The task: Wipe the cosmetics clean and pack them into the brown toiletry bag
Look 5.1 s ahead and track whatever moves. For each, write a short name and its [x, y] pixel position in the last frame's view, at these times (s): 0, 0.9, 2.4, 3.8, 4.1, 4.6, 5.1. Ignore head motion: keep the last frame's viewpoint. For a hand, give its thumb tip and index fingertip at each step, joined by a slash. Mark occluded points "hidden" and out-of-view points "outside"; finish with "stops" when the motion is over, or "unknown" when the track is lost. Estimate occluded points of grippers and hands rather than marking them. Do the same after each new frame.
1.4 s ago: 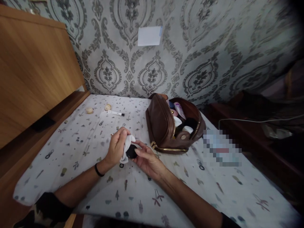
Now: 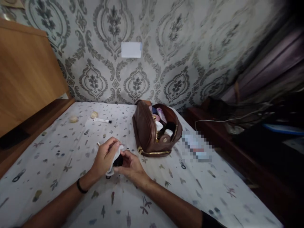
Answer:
white wipe: [115, 158] [147, 130] [158, 123] hidden hidden hidden hidden
dark jar with black lid: [118, 161] [167, 129] [160, 136] [162, 131] stops
small cream jar with gold lid: [74, 119] [74, 119] [74, 119] [74, 119] [74, 119] [77, 118] [123, 145]
left hand: [119, 141]/[120, 146] [148, 122]/[156, 122] [146, 128]/[156, 128] [101, 128]/[101, 132] [73, 119]/[75, 117] [79, 119]/[78, 118] [124, 146]/[126, 142]
right hand: [113, 172]/[119, 157] [168, 134]/[167, 126] [159, 141]/[159, 134] [134, 152]/[135, 159] [121, 149]/[121, 152] [123, 147]/[119, 151] [129, 145]/[121, 150]

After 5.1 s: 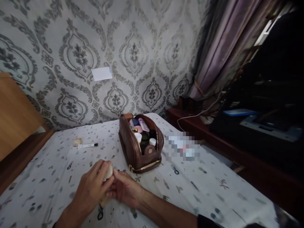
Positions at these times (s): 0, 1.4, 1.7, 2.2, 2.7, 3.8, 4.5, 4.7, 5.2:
white wipe: hidden [100, 203] [96, 202] [104, 195] [111, 186] [98, 196] [102, 208] [100, 205] [94, 202]
small cream jar with gold lid: [109, 171] [106, 196] [104, 196] [109, 188] [115, 175] [104, 187] [106, 191] [105, 190] [103, 187]
left hand: [110, 172]/[112, 167] [107, 173]/[114, 174] [107, 172]/[112, 174] [105, 175]/[108, 167] [113, 183]/[114, 165] [100, 174]/[96, 187] [103, 179]/[105, 189] [102, 174]/[101, 190] [95, 170]/[103, 181]
right hand: [114, 169]/[107, 178] [101, 216]/[103, 195] [105, 225]/[102, 191] [102, 203]/[105, 186] [111, 180]/[111, 168] [102, 197]/[107, 184] [104, 195]/[107, 182] [101, 199]/[106, 185] [106, 183]/[105, 181]

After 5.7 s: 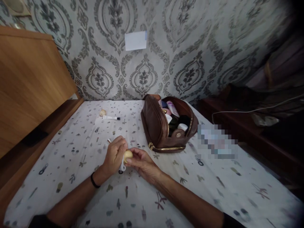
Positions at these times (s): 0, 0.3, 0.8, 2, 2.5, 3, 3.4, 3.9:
white wipe: [123, 164] [124, 162] [121, 164] [127, 161] [130, 166] [131, 163] [132, 162] [172, 146]
small cream jar with gold lid: [128, 156] [128, 151] [127, 155] [135, 149] [140, 148] [186, 119] [185, 122] [191, 125]
left hand: [125, 140]/[125, 153] [123, 138]/[131, 147] [126, 139]/[124, 151] [135, 152]/[131, 154] [139, 154]/[132, 161] [140, 156]/[130, 164] [141, 155]/[135, 162] [173, 142]/[182, 133]
right hand: [126, 159]/[126, 153] [131, 151]/[129, 147] [129, 154]/[126, 153] [136, 153]/[137, 145] [138, 154]/[140, 144] [186, 123]/[188, 116] [185, 124]/[186, 118] [192, 128]/[192, 122]

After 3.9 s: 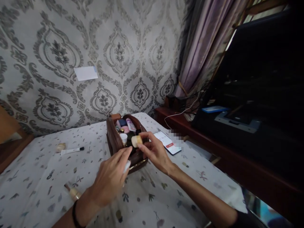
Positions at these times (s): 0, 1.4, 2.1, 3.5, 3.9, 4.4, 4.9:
white wipe: [127, 167] hidden hidden hidden hidden [89, 190] [79, 187]
small cream jar with gold lid: [137, 141] [132, 144] [131, 141] stops
small cream jar with gold lid: [61, 148] [61, 148] [61, 148] hidden [54, 148] [73, 162] [98, 181]
left hand: [127, 162]/[133, 150] [122, 174]/[136, 159] [123, 175]/[136, 159] unknown
right hand: [137, 144]/[138, 138] [132, 146]/[132, 144] [131, 144]/[130, 143] [120, 170]/[118, 176] [108, 187]/[106, 192] [91, 182]/[87, 176] [89, 197]/[96, 181]

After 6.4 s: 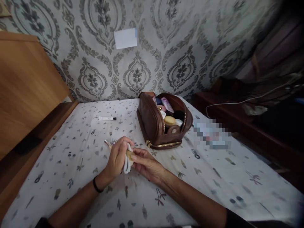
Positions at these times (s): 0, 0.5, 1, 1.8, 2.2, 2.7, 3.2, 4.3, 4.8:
white wipe: [127, 161] [126, 161] [121, 160] [121, 150] [131, 155] [130, 164] [125, 158] [131, 144] [131, 143]
small cream jar with gold lid: [130, 155] [130, 154] [127, 166] [125, 170] [134, 145] [132, 154] [133, 154] [140, 143] [131, 155]
left hand: [127, 140]/[133, 148] [130, 140]/[133, 147] [123, 135]/[129, 146] [117, 133]/[127, 146] [123, 138]/[133, 137] [133, 143]/[132, 151] [123, 137]/[127, 146] [135, 144]/[134, 141] [130, 139]/[133, 147]
right hand: [131, 157]/[127, 153] [130, 155]/[128, 151] [129, 165]/[123, 161] [132, 172]/[124, 159] [138, 148]/[136, 142] [131, 161]/[133, 153] [127, 165]/[134, 154] [134, 148]/[141, 142] [127, 160]/[129, 151]

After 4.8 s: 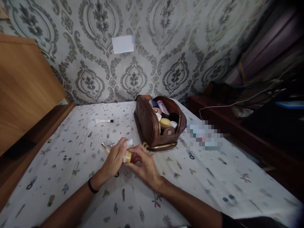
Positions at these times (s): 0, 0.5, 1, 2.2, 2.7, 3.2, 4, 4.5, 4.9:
white wipe: [128, 145] [126, 149] [128, 146] [127, 152] [130, 155] [133, 157] [135, 157] [114, 136] [93, 130]
small cream jar with gold lid: [127, 156] [131, 155] [134, 153] [136, 151] [167, 114] [167, 112] [165, 113] [162, 114] [162, 114]
left hand: [127, 141]/[130, 148] [128, 141]/[126, 153] [128, 147]/[132, 143] [128, 145]/[130, 140] unknown
right hand: [124, 162]/[126, 153] [127, 160]/[127, 149] [131, 155]/[130, 148] [130, 159]/[132, 146] [163, 117]/[164, 109] [167, 114]/[167, 110] [166, 112]/[163, 113] unknown

